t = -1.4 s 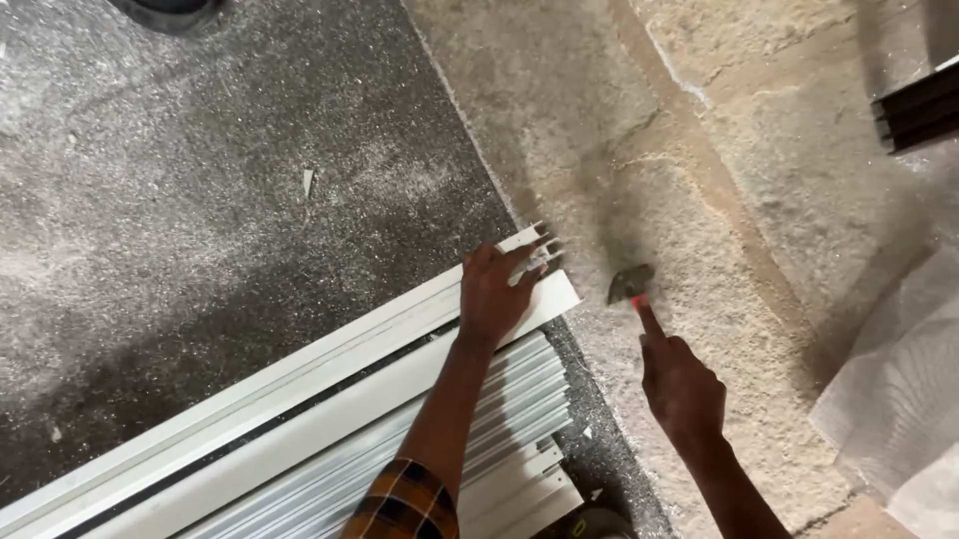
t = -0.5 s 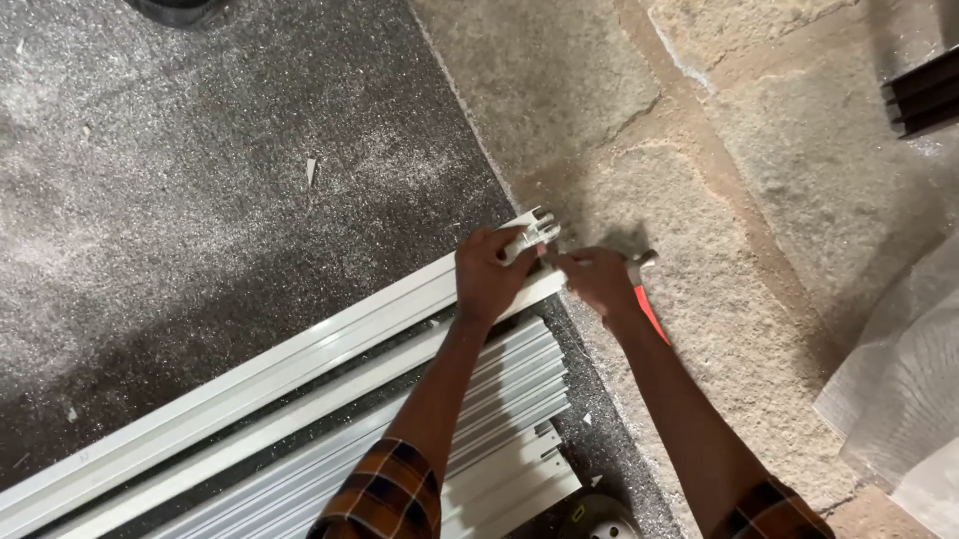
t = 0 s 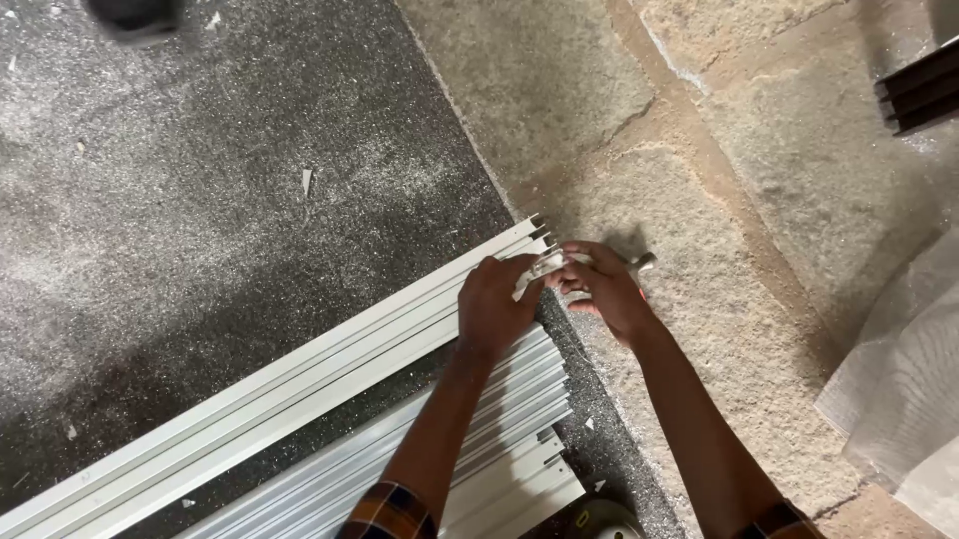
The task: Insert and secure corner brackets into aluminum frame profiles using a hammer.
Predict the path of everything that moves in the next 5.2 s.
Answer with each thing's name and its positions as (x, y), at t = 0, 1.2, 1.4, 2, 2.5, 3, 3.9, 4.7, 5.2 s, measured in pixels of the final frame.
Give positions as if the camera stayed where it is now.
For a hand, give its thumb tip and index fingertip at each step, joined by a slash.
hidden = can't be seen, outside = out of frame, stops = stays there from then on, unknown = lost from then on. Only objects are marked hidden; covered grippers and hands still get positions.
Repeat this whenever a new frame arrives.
claw hammer with red and black handle: (644, 292) (647, 296) (659, 290) (583, 306) (592, 304) (609, 340) hidden hidden hidden
small metal corner bracket: (545, 268) (534, 264) (535, 264) (530, 278) (527, 277) (536, 270) hidden hidden hidden
bunch of long white aluminum profiles: (277, 380) (277, 380) (277, 380) (277, 380) (277, 380) (277, 380) (327, 428) (356, 433) (338, 371)
long white aluminum profile: (307, 410) (301, 414) (301, 414) (301, 414) (301, 414) (301, 414) (334, 452) hidden hidden
left hand: (538, 282)/(532, 258) (534, 278)/(523, 254) (537, 278)/(526, 253) (541, 284)/(531, 262) (537, 284)/(527, 262) (535, 284)/(527, 259) (514, 390)/(485, 294) (453, 411)/(470, 361) (395, 328)/(388, 297)
right hand: (572, 260)/(563, 249) (640, 321)/(646, 307) (651, 320)/(652, 292) (617, 341)/(603, 294) (626, 347)/(614, 320) (626, 376)/(631, 326) (607, 352)/(613, 291) unknown

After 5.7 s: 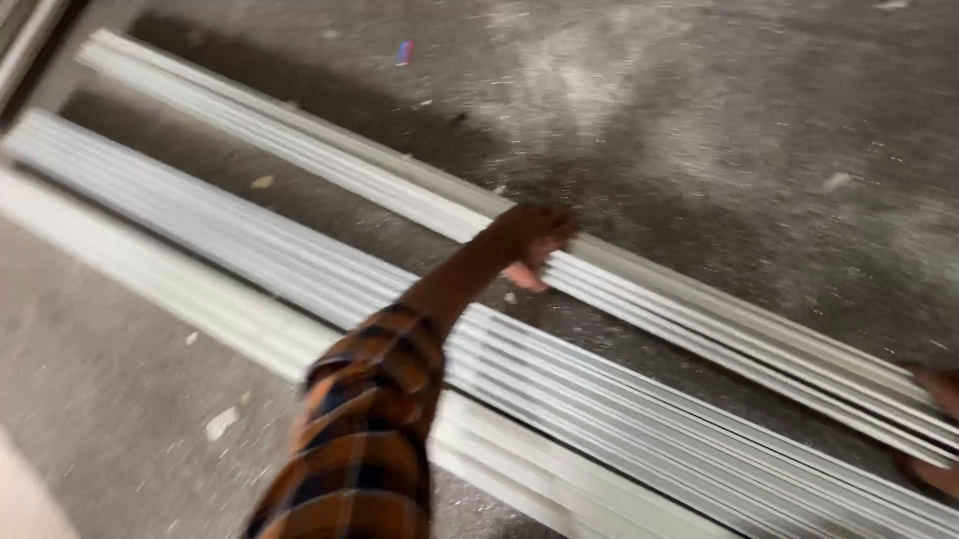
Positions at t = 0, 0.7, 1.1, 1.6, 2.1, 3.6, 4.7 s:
small metal corner bracket: hidden hidden hidden hidden hidden outside (922, 529)
bunch of long white aluminum profiles: (577, 273) (582, 292) (590, 288) (598, 287) (606, 289) (640, 270) (584, 271)
left hand: (544, 290)/(581, 226) (433, 264)/(446, 217) (500, 296)/(514, 216) (556, 319)/(582, 245) (572, 290)/(569, 248) (595, 307)/(619, 236) (704, 374)/(721, 272)
right hand: (869, 479)/(866, 376) outside/(931, 319) (949, 358)/(949, 335) (827, 431)/(872, 384) (879, 452)/(899, 415) outside (889, 531)/(903, 536)

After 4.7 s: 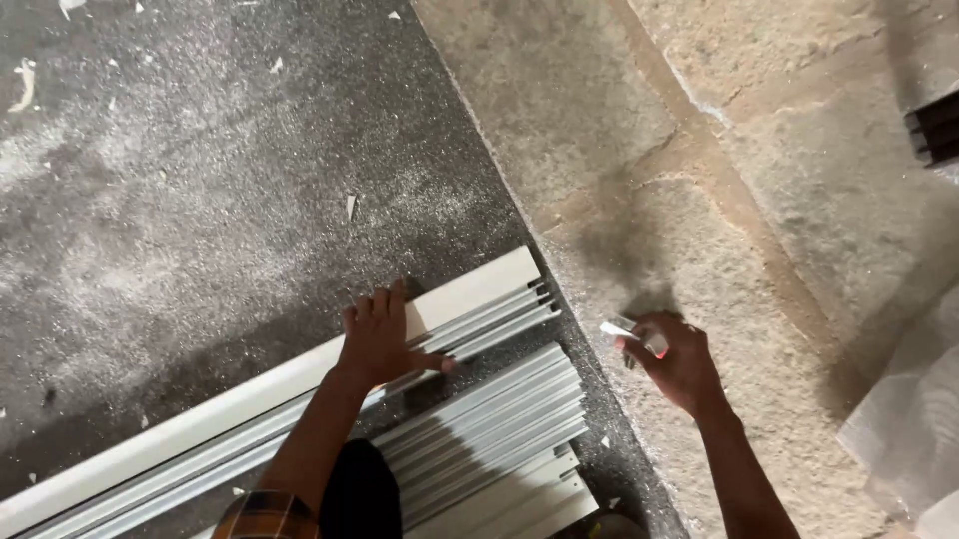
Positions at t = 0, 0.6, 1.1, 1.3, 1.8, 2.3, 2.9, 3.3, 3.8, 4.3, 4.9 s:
claw hammer with red and black handle: (659, 352) (659, 352) (659, 352) (659, 352) (659, 352) (659, 352) (659, 352) (659, 352) (659, 352) (680, 368) (639, 317)
small metal corner bracket: (622, 331) (581, 299) (533, 294) (535, 299) (546, 324) (537, 311) (507, 295) (505, 282) stops
bunch of long white aluminum profiles: (285, 404) (269, 427) (257, 451) (256, 448) (256, 441) (255, 454) (275, 420) stops
left hand: (450, 369)/(398, 286) (433, 360)/(400, 317) (430, 392)/(396, 322) (429, 389)/(397, 316) (441, 378)/(404, 308) (445, 390)/(399, 318) (508, 311)/(499, 287) (505, 295)/(493, 276) (507, 293)/(500, 274) stops
right hand: (617, 347)/(628, 339) (583, 318)/(595, 292) (535, 310)/(543, 280) (528, 318)/(538, 293) (543, 337)/(552, 316) (532, 326)/(543, 306) (539, 326)/(539, 289) (638, 338)/(635, 327) (679, 353)/(683, 338) (658, 370)/(673, 349) (630, 329)/(628, 321)

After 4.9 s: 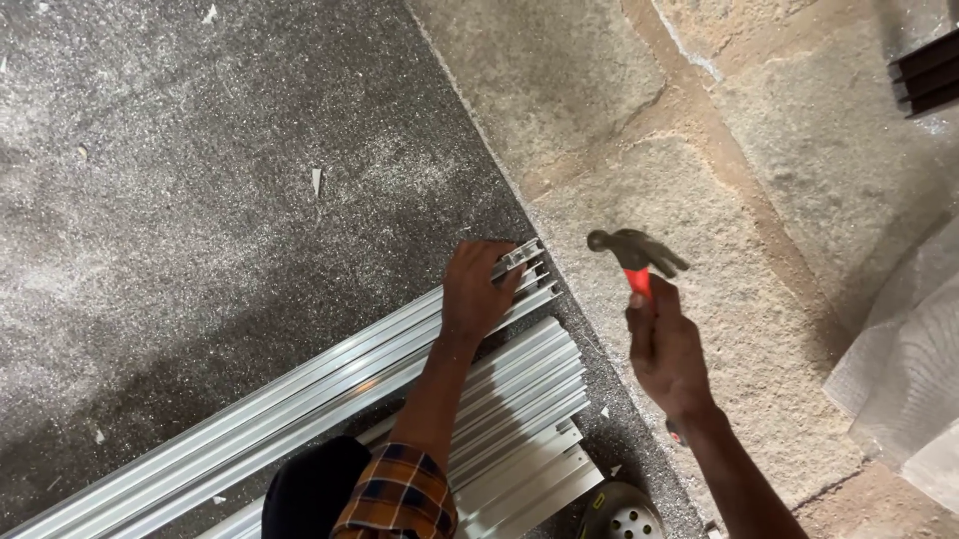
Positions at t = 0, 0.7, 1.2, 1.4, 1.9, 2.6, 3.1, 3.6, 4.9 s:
claw hammer with red and black handle: (641, 287) (570, 274) (522, 272) (515, 250) (511, 265) (602, 318) (650, 302) (667, 296) (608, 278)
small metal corner bracket: (518, 258) (514, 254) (503, 266) (513, 259) (523, 259) (512, 239) (539, 267) (541, 260) (533, 258)
left hand: (522, 270)/(511, 250) (516, 267)/(506, 245) (518, 271)/(507, 249) (519, 272)/(511, 250) (530, 271)/(519, 253) (519, 253)/(504, 236) (541, 282)/(530, 260) (541, 275)/(533, 251) (536, 272)/(525, 249)
right hand: (643, 299)/(642, 291) (597, 295)/(595, 263) (564, 296)/(563, 260) (570, 291)/(565, 271) (583, 297)/(582, 254) (637, 340)/(648, 293) (669, 332)/(680, 292) (670, 328)/(681, 289) (627, 309)/(634, 268)

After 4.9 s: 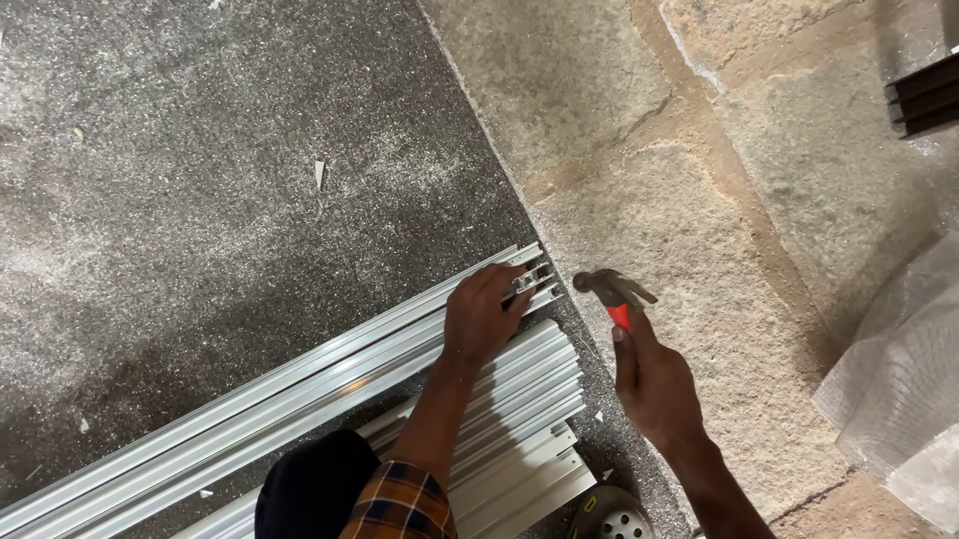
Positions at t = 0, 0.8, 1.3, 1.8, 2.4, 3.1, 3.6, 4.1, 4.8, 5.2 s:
claw hammer with red and black handle: (619, 316) (594, 302) (581, 305) (615, 335) (648, 351) (628, 352) (623, 350) (605, 341) (560, 331) (565, 351)
small metal corner bracket: (529, 280) (523, 281) (521, 287) (539, 287) (531, 306) (520, 297) (518, 297) (518, 298) (510, 304) (518, 323)
left hand: (531, 294)/(521, 271) (529, 295)/(519, 272) (529, 298)/(520, 274) (542, 301)/(535, 276) (530, 319)/(521, 295) (521, 307)/(509, 288) (517, 308)/(505, 290) (519, 308)/(507, 289) (522, 308)/(511, 289) (529, 323)/(523, 298)
right hand: (620, 335)/(626, 294) (587, 330)/(583, 316) (579, 332)/(579, 307) (616, 363)/(623, 323) (645, 368)/(661, 327) (625, 368)/(638, 329) (620, 367)/(635, 328) (603, 360)/(615, 317) (567, 359)/(568, 327) (570, 363)/(569, 331)

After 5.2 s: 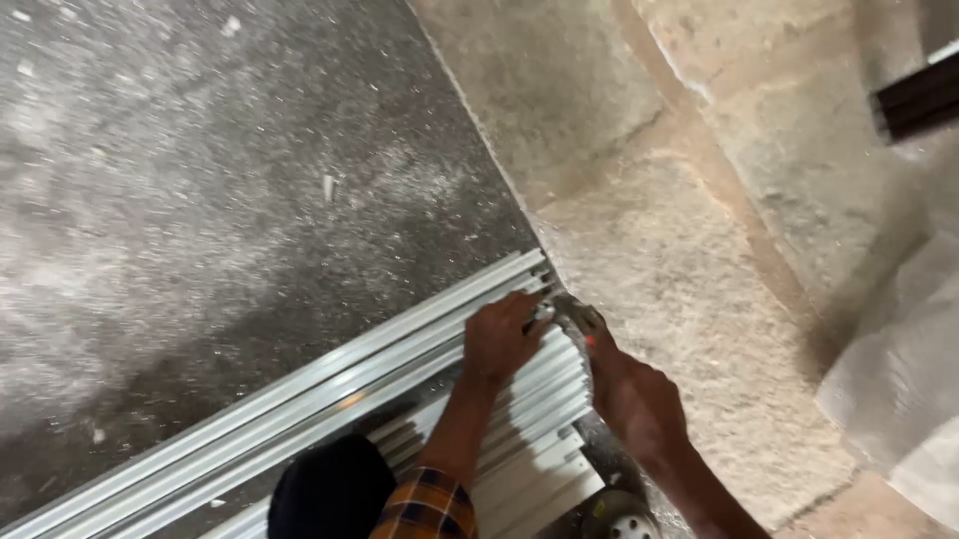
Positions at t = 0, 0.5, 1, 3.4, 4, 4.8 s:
claw hammer with red and black handle: (590, 340) (572, 357) (639, 441) outside outside outside
small metal corner bracket: (541, 313) (536, 324) (565, 357) (127, 320) (131, 462) outside
left hand: (552, 313)/(545, 288) (545, 323)/(537, 304) (568, 370)/(561, 347) (96, 312)/(145, 325) (119, 453)/(141, 468) outside
right hand: (596, 351)/(593, 319) (584, 379)/(583, 348) (639, 458)/(650, 415) outside outside outside

